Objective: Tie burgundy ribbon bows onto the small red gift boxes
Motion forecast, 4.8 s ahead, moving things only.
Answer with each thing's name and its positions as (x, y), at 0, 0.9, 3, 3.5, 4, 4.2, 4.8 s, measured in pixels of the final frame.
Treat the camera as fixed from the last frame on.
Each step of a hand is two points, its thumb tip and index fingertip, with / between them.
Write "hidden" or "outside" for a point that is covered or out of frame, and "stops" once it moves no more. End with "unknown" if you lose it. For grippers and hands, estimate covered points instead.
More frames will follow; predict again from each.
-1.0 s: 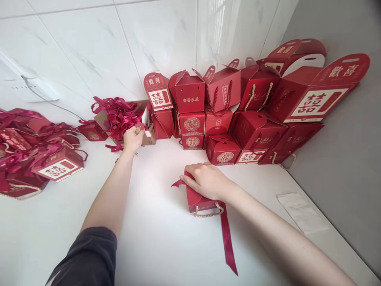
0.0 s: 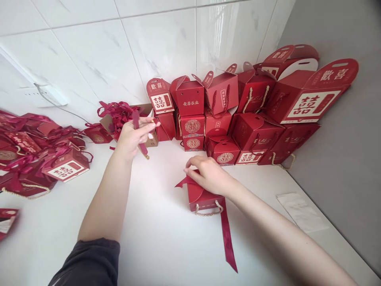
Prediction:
triangular gift box with cartoon couple: (6, 222) (6, 222) hidden (83, 214) (127, 177) (161, 149) (176, 143)
red leather handle strap: (139, 135) (188, 160) hidden hidden hidden hidden hidden
left hand: (156, 126)/(155, 122) (187, 161)/(192, 158) unknown
right hand: (186, 168)/(189, 170) (194, 163)/(196, 158) (234, 143)/(236, 151) (230, 150)/(231, 156) (227, 151)/(226, 157) stops

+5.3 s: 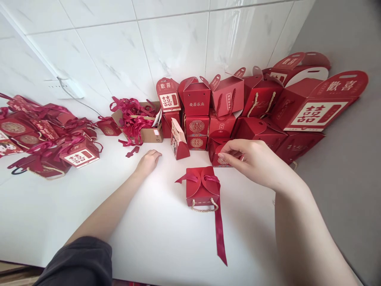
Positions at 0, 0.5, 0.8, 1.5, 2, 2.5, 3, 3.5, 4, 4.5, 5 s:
small red gift box with rope handles: (202, 188) (202, 188) (202, 188) (200, 189) (199, 189) (199, 190) (197, 190) (198, 191) (197, 202) (195, 198) (194, 196)
burgundy satin ribbon: (218, 205) (218, 205) (218, 205) (221, 191) (214, 180) (200, 180) (197, 178) (196, 180) (196, 186) (197, 151) (192, 154)
left hand: (159, 157)/(163, 156) (155, 154)/(159, 148) (162, 157)/(162, 148) (185, 183)/(180, 183) (171, 177)/(163, 188) (158, 177)/(152, 185) (154, 171)/(145, 178) (123, 165)/(125, 172) (139, 149)/(155, 132) (206, 131)/(202, 131) (203, 128)/(195, 133)
right hand: (224, 155)/(224, 161) (222, 162)/(223, 167) (220, 173)/(221, 180) (216, 178)/(218, 187) (226, 180)/(230, 192) (234, 176)/(240, 187) (232, 179)/(240, 186) (248, 176)/(255, 184) (230, 132)/(237, 133) (213, 130)/(211, 131) (205, 140)/(203, 141)

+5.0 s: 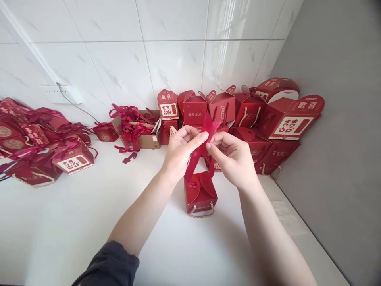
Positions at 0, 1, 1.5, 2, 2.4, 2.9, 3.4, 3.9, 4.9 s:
burgundy satin ribbon: (197, 156) (202, 156) (212, 148) (214, 149) (217, 148) (221, 145) (222, 143) (223, 144) (208, 176)
left hand: (206, 135)/(199, 138) (210, 135)/(210, 136) (208, 169)/(212, 144) (204, 199)/(209, 181) (207, 191)/(211, 188) (208, 189)/(211, 187) (208, 184)/(210, 182) (210, 185)/(212, 181) (210, 189)/(211, 188)
right hand: (207, 144)/(206, 145) (212, 146)/(210, 148) (219, 140)/(219, 147) (220, 139)/(223, 147) (224, 136)/(226, 145) (229, 133)/(231, 141) (230, 131)/(232, 139) (234, 131)/(231, 139) (212, 172)/(209, 176)

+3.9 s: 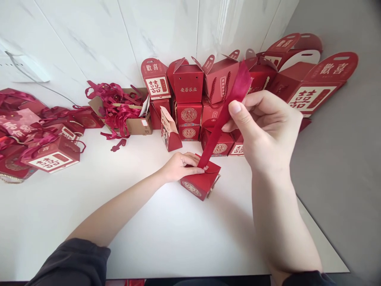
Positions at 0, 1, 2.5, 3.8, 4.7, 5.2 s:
small red gift box with rope handles: (201, 179) (199, 183) (195, 192) (195, 191) (200, 182) (201, 181)
burgundy satin ribbon: (221, 123) (203, 163) (186, 176) (196, 186) (202, 187) (201, 183)
left hand: (205, 173)/(207, 168) (206, 178)/(206, 176) (203, 182)/(196, 185) (195, 185)/(196, 187) (198, 173)/(199, 177) (198, 171)/(199, 175)
right hand: (238, 102)/(233, 116) (207, 159)/(204, 163) (197, 172)/(189, 169) (201, 192)/(201, 190) (211, 171)/(207, 170) (209, 173)/(205, 161)

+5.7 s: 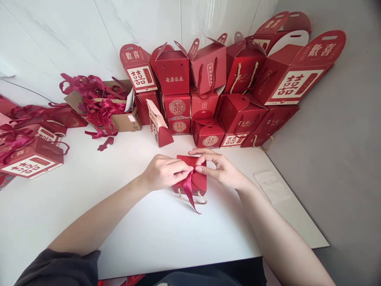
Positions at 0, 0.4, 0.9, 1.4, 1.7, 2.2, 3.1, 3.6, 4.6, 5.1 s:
small red gift box with rope handles: (190, 176) (190, 177) (190, 177) (191, 177) (191, 178) (191, 178) (190, 181) (191, 178) (190, 180) (185, 181)
burgundy satin ribbon: (189, 179) (190, 179) (191, 176) (191, 174) (190, 173) (203, 167) (196, 170) (189, 171) (187, 170) (185, 174)
left hand: (189, 167)/(189, 171) (187, 167)/(189, 171) (187, 167)/(189, 171) (187, 168)/(189, 171) (187, 168)/(189, 170) (187, 167)/(190, 170) (190, 172)/(191, 165) (186, 175)/(177, 177) (175, 160)/(164, 172) (174, 174)/(163, 183)
right hand: (197, 169)/(198, 171) (197, 170)/(198, 172) (206, 163)/(213, 173) (200, 167)/(205, 166) (200, 163)/(204, 165) (222, 168)/(213, 152) (199, 168)/(202, 175) (202, 164)/(211, 170) (205, 170)/(215, 179) (202, 174)/(211, 183)

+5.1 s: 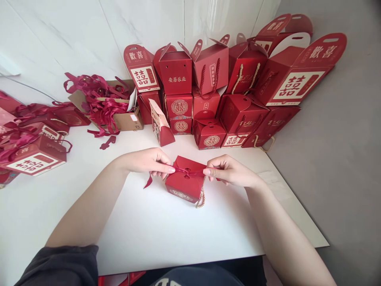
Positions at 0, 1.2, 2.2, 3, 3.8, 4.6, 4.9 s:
small red gift box with rope handles: (186, 180) (194, 180) (193, 177) (192, 179) stops
burgundy satin ribbon: (187, 172) (190, 175) (190, 172) (193, 169) stops
left hand: (176, 172)/(164, 181) (177, 178)/(171, 179) (173, 181)/(170, 185) (193, 166)/(195, 166) (193, 176)/(196, 171) (194, 173)/(195, 172) (194, 175)/(188, 167)
right hand: (204, 172)/(213, 182) (205, 171)/(199, 174) (203, 166)/(203, 165) (203, 167)/(207, 166) (202, 167)/(196, 169) (199, 162)/(197, 165) (196, 163)/(199, 168)

